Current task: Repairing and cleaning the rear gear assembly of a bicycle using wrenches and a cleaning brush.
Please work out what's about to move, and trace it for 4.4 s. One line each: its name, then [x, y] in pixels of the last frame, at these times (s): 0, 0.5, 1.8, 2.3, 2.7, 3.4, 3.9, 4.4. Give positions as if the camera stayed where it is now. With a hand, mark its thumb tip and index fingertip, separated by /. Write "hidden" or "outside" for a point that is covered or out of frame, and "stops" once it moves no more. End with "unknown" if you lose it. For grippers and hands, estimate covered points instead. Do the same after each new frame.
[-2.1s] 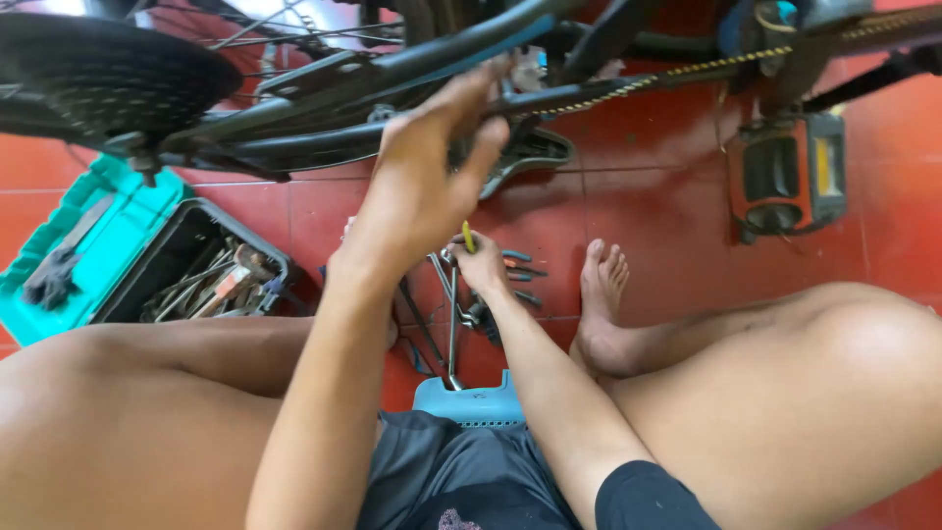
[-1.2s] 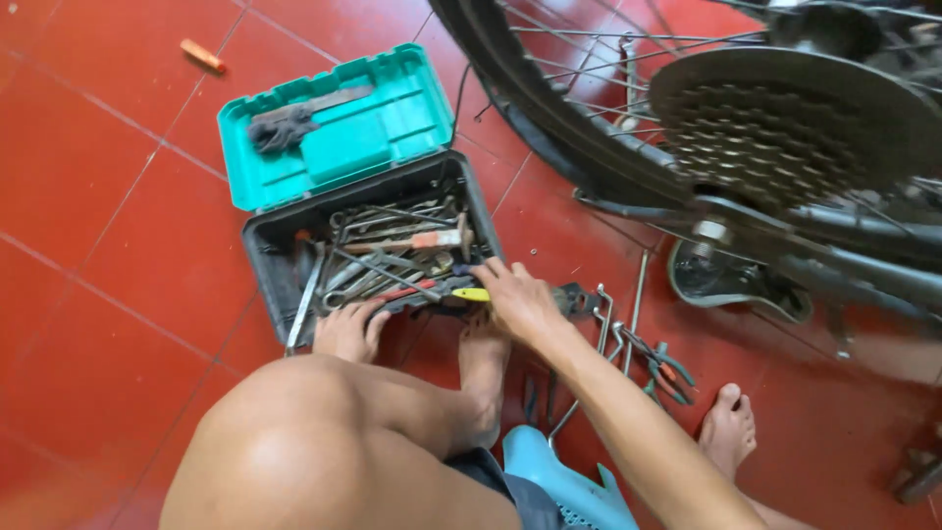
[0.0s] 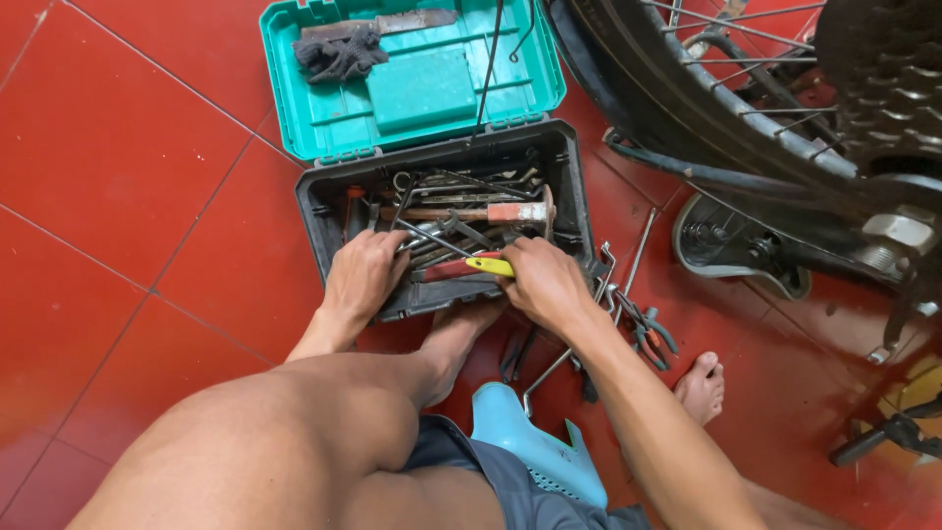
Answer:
yellow-handled cleaning brush: [496, 266] [534, 236] [542, 265] [540, 261] [539, 261] hidden hidden [504, 236]
orange and black screwdriver: [353, 206] [345, 191] [411, 275] [413, 260] stops
small metal hex key: hidden hidden hidden [387, 201] [377, 177] outside [406, 173] hidden
left hand: [405, 257]/[403, 240] [332, 176]/[331, 169] [389, 229]/[379, 200] [395, 215]/[398, 209] [399, 195]/[403, 184] unknown
right hand: [501, 279]/[509, 269] [547, 240]/[537, 229] [538, 248]/[542, 239] [536, 245]/[541, 237] [540, 258]/[541, 237] [588, 296]/[581, 244] [682, 326]/[683, 290] [516, 266]/[536, 230]

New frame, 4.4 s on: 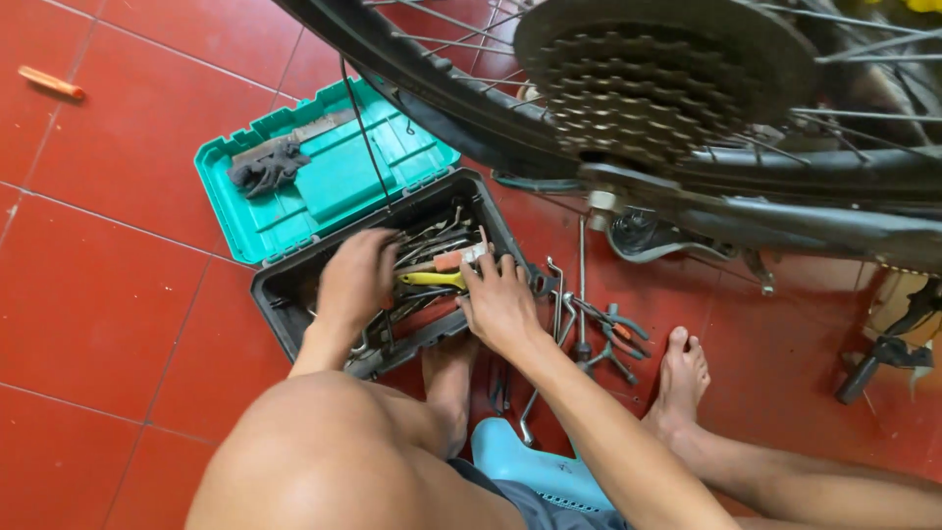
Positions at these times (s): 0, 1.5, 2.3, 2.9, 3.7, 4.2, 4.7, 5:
yellow-handled cleaning brush: [439, 278] [510, 244] [515, 238] [514, 239] [508, 267] [508, 267] [508, 267] hidden
dark open-end wrench: hidden hidden hidden hidden hidden hidden outside [839, 309]
rusty chisel with orange grip: [453, 259] [453, 259] [440, 223] [439, 232] [439, 232] hidden hidden hidden
left hand: [395, 246]/[394, 235] [458, 296]/[459, 277] [434, 258]/[432, 252] [443, 281]/[448, 263] [398, 284]/[390, 278] unknown
right hand: [458, 301]/[465, 266] [520, 266]/[529, 254] [521, 265]/[529, 256] [521, 266]/[528, 258] [571, 298]/[571, 270] outside outside [913, 353]/[910, 310]

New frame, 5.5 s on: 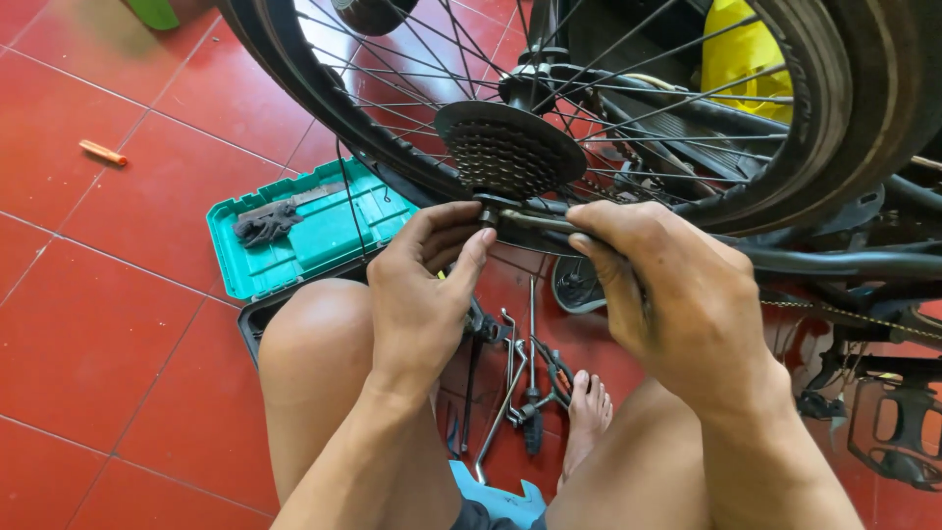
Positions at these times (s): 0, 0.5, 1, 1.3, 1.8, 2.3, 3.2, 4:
dark open-end wrench: [548, 224] [497, 221] [526, 232] [540, 238] [633, 245] [563, 250] [535, 232] [524, 223]
left hand: [491, 233]/[480, 209] [487, 238]/[476, 214] [488, 236]/[472, 216] [489, 238]/[473, 214] [550, 294]/[545, 245] [456, 233]/[469, 216] [485, 241]/[470, 208] [495, 233]/[462, 205]
right hand: [584, 241]/[575, 216] [529, 205]/[490, 169] [536, 230]/[516, 240] [585, 259]/[588, 252] [631, 272]/[616, 268] [610, 274]/[609, 247] [566, 248]/[595, 245] [538, 224]/[562, 217]

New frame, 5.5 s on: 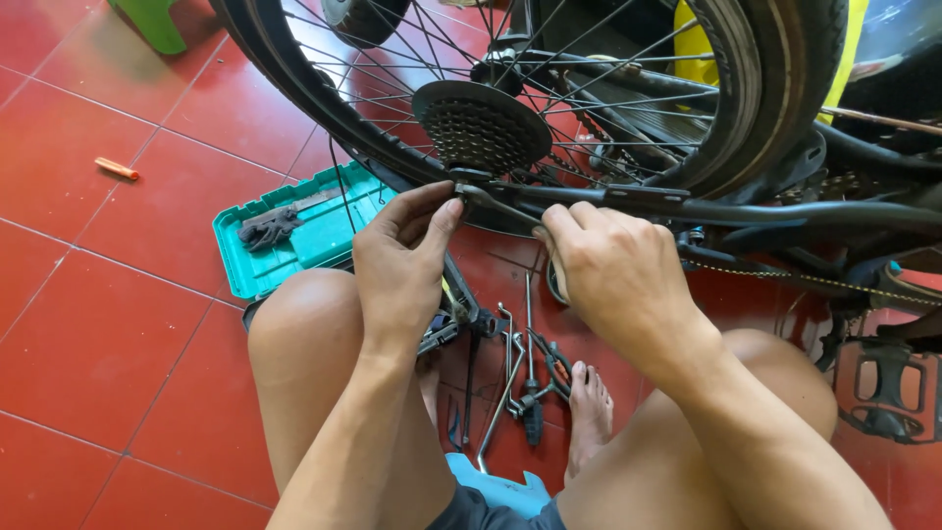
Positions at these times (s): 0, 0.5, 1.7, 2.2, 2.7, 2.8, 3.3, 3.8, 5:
dark open-end wrench: [512, 211] [497, 212] [495, 215] [497, 212] [439, 260] [409, 258] [227, 308] [158, 332] [127, 317]
rusty chisel with orange grip: hidden hidden hidden hidden hidden hidden [398, 284] [398, 284] [359, 314]
left hand: [458, 202]/[448, 181] [459, 208]/[449, 184] [464, 209]/[447, 186] [464, 208]/[444, 186] [457, 254]/[449, 204] [422, 251]/[421, 205] [235, 289]/[254, 272] [113, 296]/[143, 291] [87, 295]/[119, 289]
right hand: [548, 232]/[561, 238] [526, 245]/[528, 237] [521, 254]/[530, 248] [542, 239]/[538, 237] [459, 348]/[462, 319] [451, 354]/[447, 348] [435, 314]/[442, 312] [368, 330]/[351, 309] [375, 293]/[382, 289]

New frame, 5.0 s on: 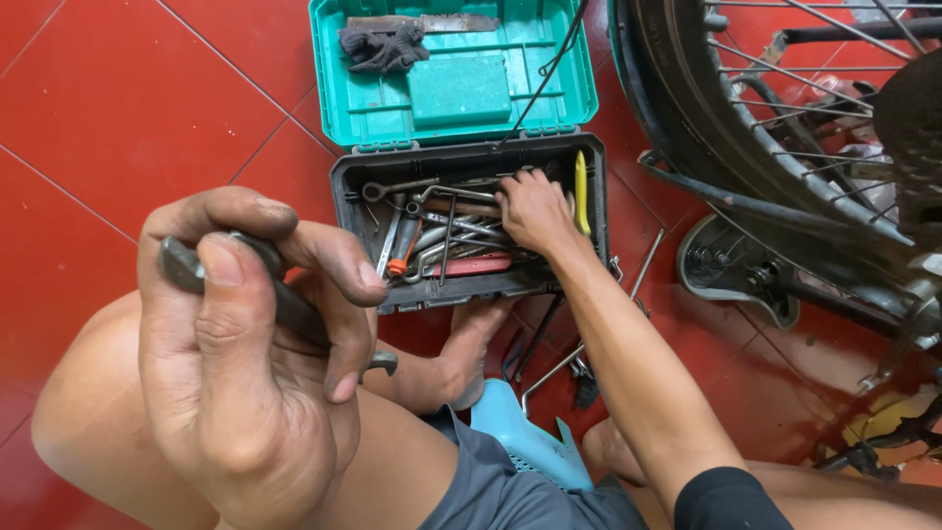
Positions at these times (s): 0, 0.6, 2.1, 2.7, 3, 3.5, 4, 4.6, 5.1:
dark open-end wrench: [291, 309] [294, 316] [625, 369] outside outside outside outside outside [846, 375]
shiny silver open-end wrench: hidden [479, 179] [633, 250] outside outside outside outside outside outside
left hand: [222, 251]/[273, 227] [216, 252]/[285, 227] [637, 330]/[676, 205] outside outside outside outside outside outside
right hand: [497, 194]/[502, 188] [489, 196]/[491, 181] [642, 264]/[653, 248] outside outside outside outside outside outside

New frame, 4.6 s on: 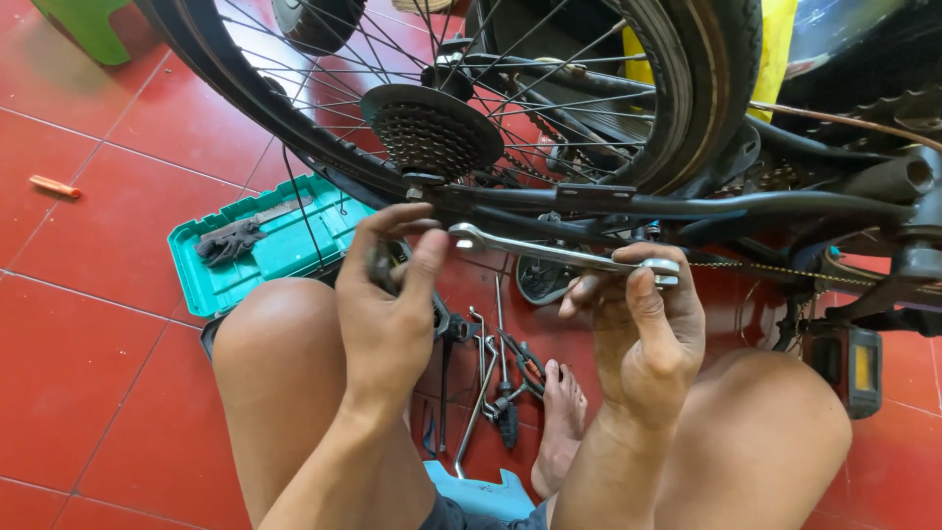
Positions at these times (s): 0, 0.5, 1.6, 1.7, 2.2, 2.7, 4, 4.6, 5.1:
dark open-end wrench: [389, 268] [371, 255] [362, 249] [361, 247] [362, 240] [367, 233] [379, 251] [395, 259] [453, 294]
shiny silver open-end wrench: [562, 255] [498, 224] [481, 197] [482, 198] [490, 194] [487, 211] [491, 238] [463, 269] [473, 261]
left hand: [435, 236]/[426, 212] [406, 221]/[402, 195] [398, 213]/[401, 199] [395, 210]/[398, 200] [396, 204]/[396, 185] [401, 199]/[398, 186] [417, 214]/[399, 187] [430, 220]/[395, 186] [437, 221]/[388, 182]
right hand: [642, 272]/[621, 259] [562, 237]/[549, 226] [534, 197]/[528, 195] [539, 199]/[533, 198] [541, 194]/[545, 191] [471, 213]/[468, 204] [470, 229]/[482, 198] [462, 279]/[452, 269] [542, 329]/[533, 316]

